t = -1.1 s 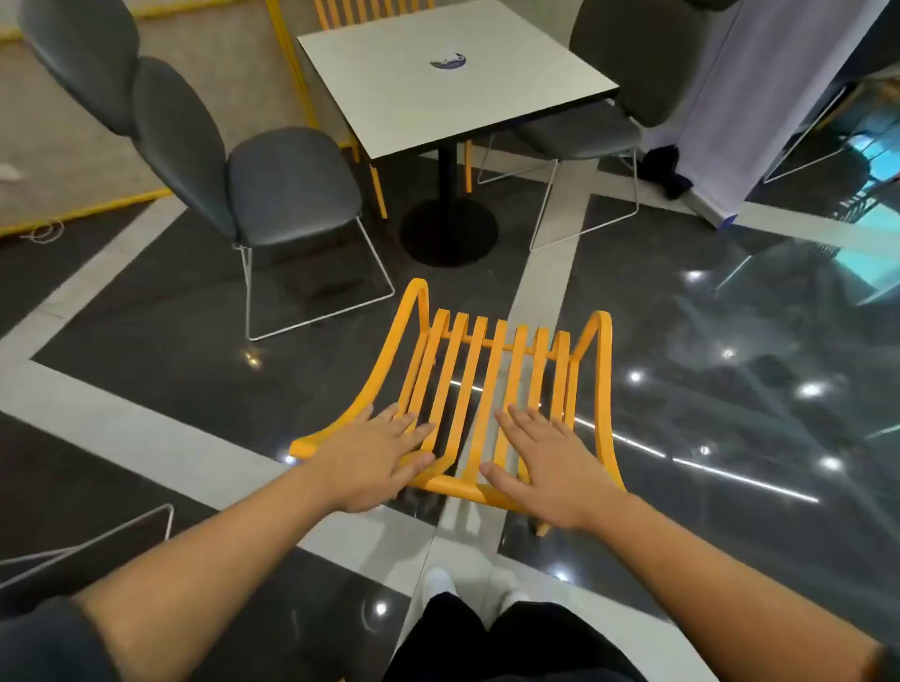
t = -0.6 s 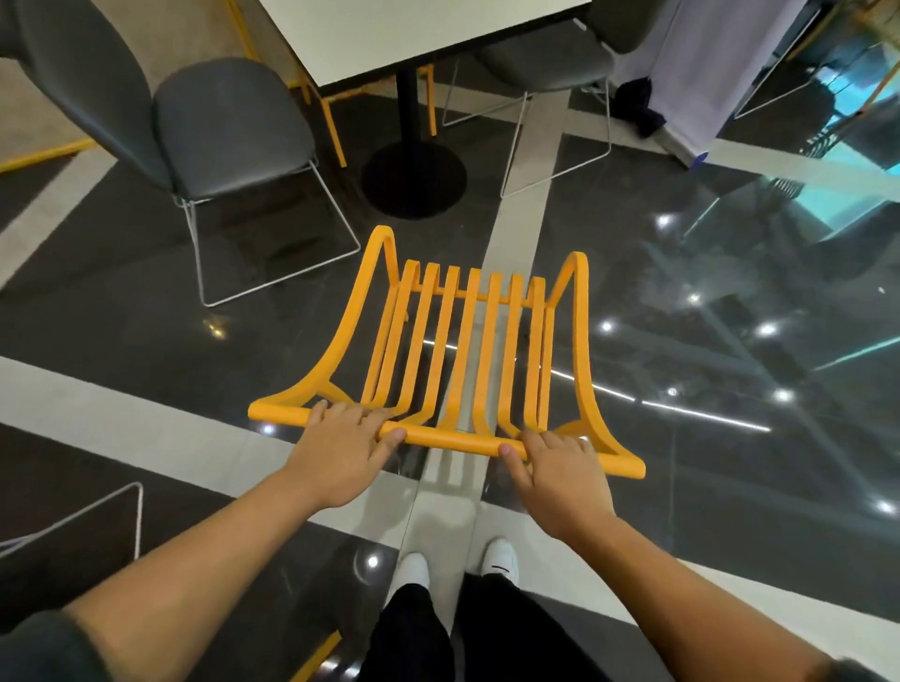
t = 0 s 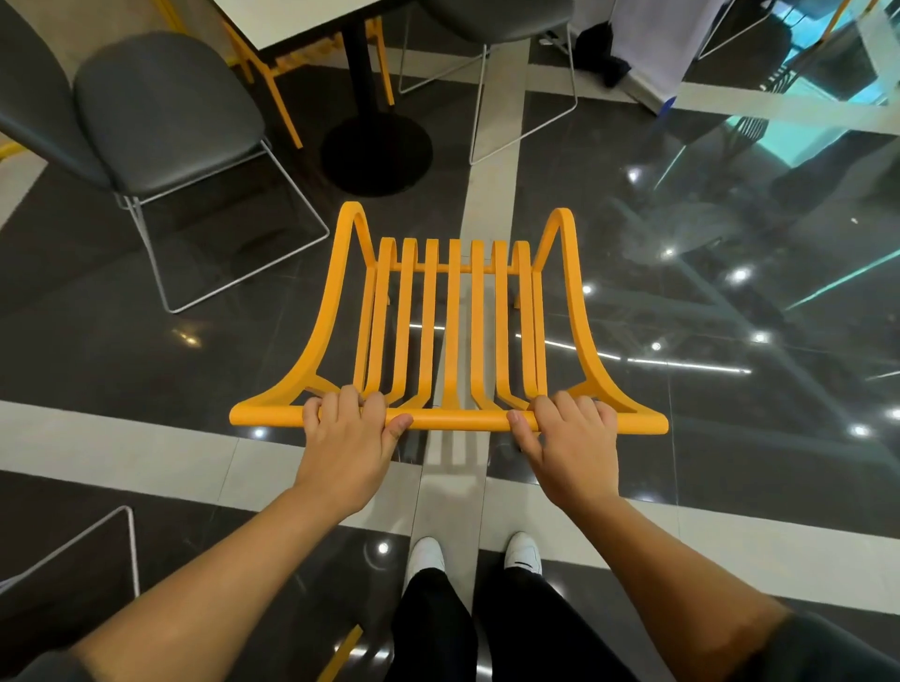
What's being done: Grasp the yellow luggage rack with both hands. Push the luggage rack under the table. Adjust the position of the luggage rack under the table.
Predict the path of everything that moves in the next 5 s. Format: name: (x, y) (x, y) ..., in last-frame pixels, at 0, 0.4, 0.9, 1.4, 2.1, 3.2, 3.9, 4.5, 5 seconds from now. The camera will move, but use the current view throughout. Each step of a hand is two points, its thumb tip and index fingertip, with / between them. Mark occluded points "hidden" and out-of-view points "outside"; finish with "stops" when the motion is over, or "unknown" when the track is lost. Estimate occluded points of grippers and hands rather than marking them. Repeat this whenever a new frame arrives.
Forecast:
yellow slatted chair (luggage rack): (451, 335) (460, 301) (492, 244) (475, 169) (427, 82) (402, 23) (404, 20) (441, 7) (468, 1)
left hand: (398, 415)/(369, 424) (420, 368)/(391, 384) (453, 303)/(425, 321) (441, 214)/(416, 235) (398, 121)/(379, 152) (380, 63)/(364, 80) (349, 70)/(337, 101) (398, 67)/(385, 97) (438, 59)/(424, 95)
right hand: (521, 408)/(542, 426) (537, 363)/(556, 380) (560, 291)/(577, 309) (532, 192)/(547, 214) (479, 106)/(496, 127) (455, 49)/(468, 74) (473, 43)/(485, 71) (507, 32)/(516, 50) (536, 17)/(541, 39)

